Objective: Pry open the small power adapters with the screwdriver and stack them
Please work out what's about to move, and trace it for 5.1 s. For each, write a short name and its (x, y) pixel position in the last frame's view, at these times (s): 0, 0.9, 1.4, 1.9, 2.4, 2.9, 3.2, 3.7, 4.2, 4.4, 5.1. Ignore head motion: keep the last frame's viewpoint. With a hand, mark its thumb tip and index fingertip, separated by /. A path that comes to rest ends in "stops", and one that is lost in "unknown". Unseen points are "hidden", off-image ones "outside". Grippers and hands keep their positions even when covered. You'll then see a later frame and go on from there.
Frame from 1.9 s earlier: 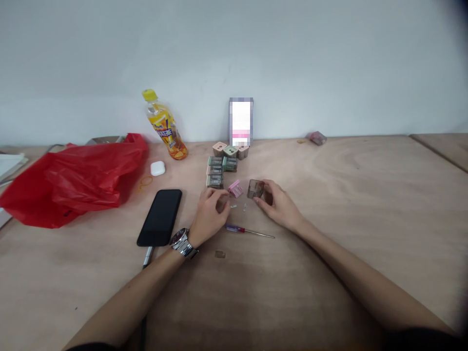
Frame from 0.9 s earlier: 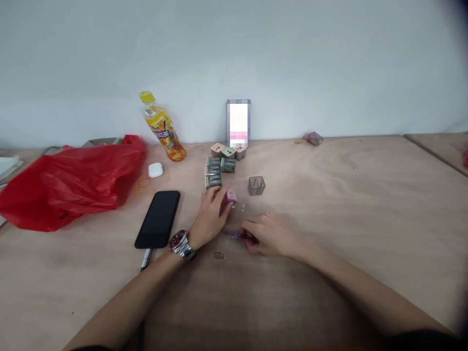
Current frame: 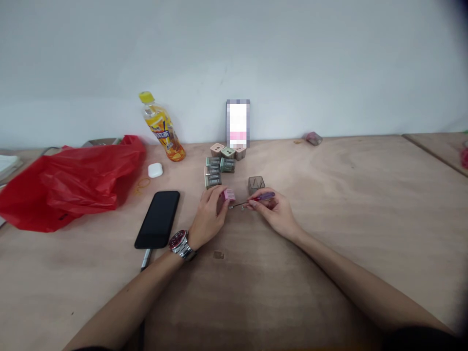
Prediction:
pink plastic sharpener-like body: (230, 195) (234, 204) (234, 207) (233, 203) (235, 203) (234, 204) (233, 201) (232, 208) (235, 205) stops
screwdriver with purple and red handle: (255, 199) (263, 198) (262, 201) (263, 200) (263, 201) (271, 204) (256, 204) (248, 204) stops
small metal blade: (232, 208) (240, 215) (241, 216) (241, 217) (241, 217) (241, 215) (241, 212) (242, 208) (246, 203) (243, 204) (242, 205)
left hand: (227, 200)/(229, 188) (231, 210)/(235, 194) (233, 212)/(241, 197) (239, 220)/(242, 212) (241, 221)/(242, 215) (237, 216)/(240, 214) (235, 214)/(238, 211) (234, 212)/(237, 204) (234, 211)/(236, 193) (236, 213)/(235, 194) (237, 214)/(235, 195)
right hand: (251, 202)/(255, 198) (259, 200)/(261, 197) (259, 200)/(262, 198) (259, 201)/(263, 198) (259, 202)/(263, 199) (262, 200)/(263, 199) (262, 206)/(258, 200) (247, 206)/(246, 211) (251, 200)/(250, 205) (249, 205)/(247, 205) (248, 206)/(248, 205)

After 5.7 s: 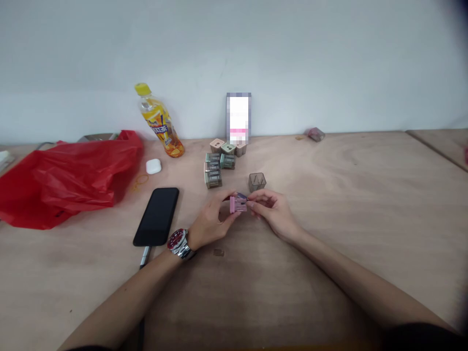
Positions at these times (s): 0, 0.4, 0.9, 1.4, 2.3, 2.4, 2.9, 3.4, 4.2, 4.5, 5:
pink plastic sharpener-like body: (237, 205) (239, 206) (238, 206) (238, 206) (226, 193) (222, 191) (216, 187) (217, 188) (233, 204) stops
screwdriver with purple and red handle: (246, 198) (247, 199) (244, 198) (244, 198) (256, 203) (256, 205) (242, 202) (235, 200) (261, 187) stops
left hand: (238, 214)/(236, 192) (238, 215)/(238, 194) (239, 215)/(239, 195) (239, 214)/(239, 195) (229, 198)/(227, 185) (227, 196)/(224, 183) (221, 191)/(217, 180) (221, 192)/(217, 180) (235, 208)/(238, 196) stops
right hand: (248, 204)/(249, 200) (247, 205)/(249, 202) (244, 201)/(246, 200) (244, 203)/(244, 202) (261, 210)/(263, 212) (261, 211)/(262, 213) (236, 204)/(237, 205) (230, 202)/(230, 204) (257, 189)/(259, 188) stops

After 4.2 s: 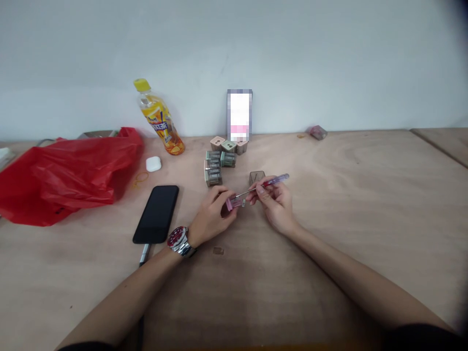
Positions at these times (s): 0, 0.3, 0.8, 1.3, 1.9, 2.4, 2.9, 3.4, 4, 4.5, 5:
screwdriver with purple and red handle: (262, 185) (262, 186) (261, 184) (261, 184) (261, 183) (261, 183) (261, 184) (262, 183) (261, 184) (253, 187) (248, 189)
right hand: (257, 187)/(260, 187) (257, 189)/(259, 188) (257, 188)/(260, 187) (257, 187)/(259, 187) (257, 186)/(259, 186) (257, 185)/(259, 185) (257, 187)/(259, 186) (257, 186)/(260, 185) (255, 187)/(258, 187) (249, 192)/(251, 189) (241, 197)/(243, 197)

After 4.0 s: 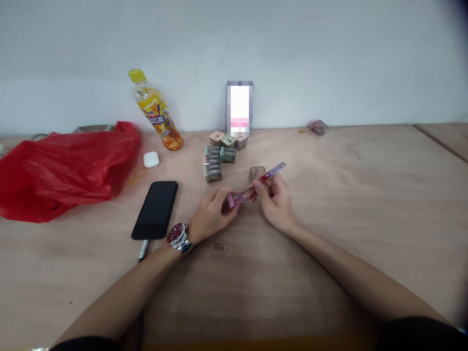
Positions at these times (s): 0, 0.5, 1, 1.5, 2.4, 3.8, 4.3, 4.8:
screwdriver with purple and red handle: (261, 179) (253, 182) (247, 185) (248, 182) (243, 182) stops
right hand: (255, 183)/(258, 183) (249, 187)/(250, 184) (241, 192)/(243, 193) stops

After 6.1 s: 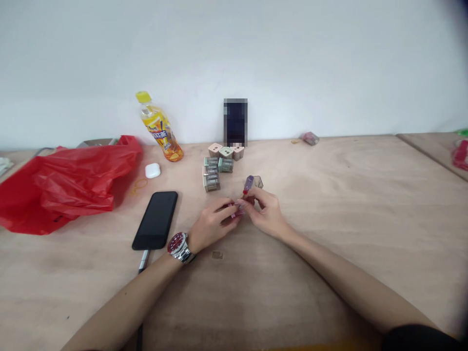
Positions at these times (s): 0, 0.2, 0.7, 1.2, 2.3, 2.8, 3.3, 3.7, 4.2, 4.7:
pink plastic sharpener-like body: (237, 210) (237, 209) (238, 209) (236, 207) (229, 201) stops
screwdriver with purple and red handle: (246, 192) (248, 189) (243, 118) (250, 109) (262, 209) (265, 206) (263, 215) (260, 220) (256, 226) (256, 226)
left hand: (237, 217)/(241, 211) (238, 218)/(241, 212) (238, 217)/(244, 210) (237, 215)/(242, 208) (234, 209)/(239, 203) (236, 215)/(241, 207) (233, 211)/(238, 208) (231, 206)/(235, 203) (232, 208)/(235, 207) (236, 214)/(239, 208)
right hand: (241, 200)/(243, 202) (243, 199)/(246, 201) (236, 123)/(244, 129) (243, 115)/(243, 125) (254, 210)/(248, 211) (255, 209)/(249, 210) (258, 212)/(248, 208) (248, 213)/(239, 204) (246, 208)/(242, 210) (246, 211)/(243, 214)

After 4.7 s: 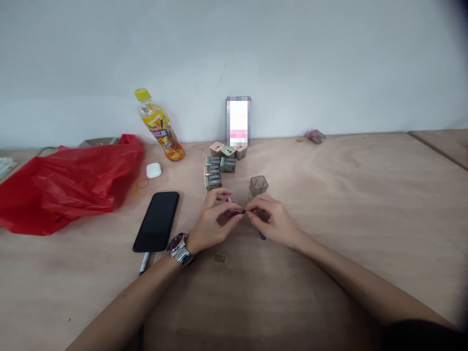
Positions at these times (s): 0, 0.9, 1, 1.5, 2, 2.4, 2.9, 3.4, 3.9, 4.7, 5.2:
pink plastic sharpener-like body: (230, 202) (230, 202) (230, 202) (235, 204) (239, 209) (240, 210) (233, 204) (225, 196) (220, 193) (221, 193) (227, 198)
screwdriver with purple and red handle: (260, 231) (260, 231) (260, 231) (260, 231) (260, 231) (260, 231) (260, 231) (255, 218) (254, 193) (246, 191) (269, 186)
left hand: (238, 216)/(242, 210) (236, 210)/(237, 209) (235, 209)/(235, 205) (233, 212)/(235, 194) (239, 217)/(240, 199) (239, 218)/(242, 200) (238, 214)/(233, 195) (231, 204)/(223, 189) (228, 200)/(218, 186) (228, 201)/(219, 187) (231, 205)/(228, 187)
right hand: (250, 214)/(246, 216) (245, 213)/(243, 216) (248, 211)/(245, 215) (252, 205)/(252, 212) (249, 211)/(248, 218) (248, 212)/(250, 220) (255, 204)/(254, 203) (258, 217)/(247, 218) (253, 195)/(246, 199) (244, 191)/(242, 196) (267, 186)/(260, 188)

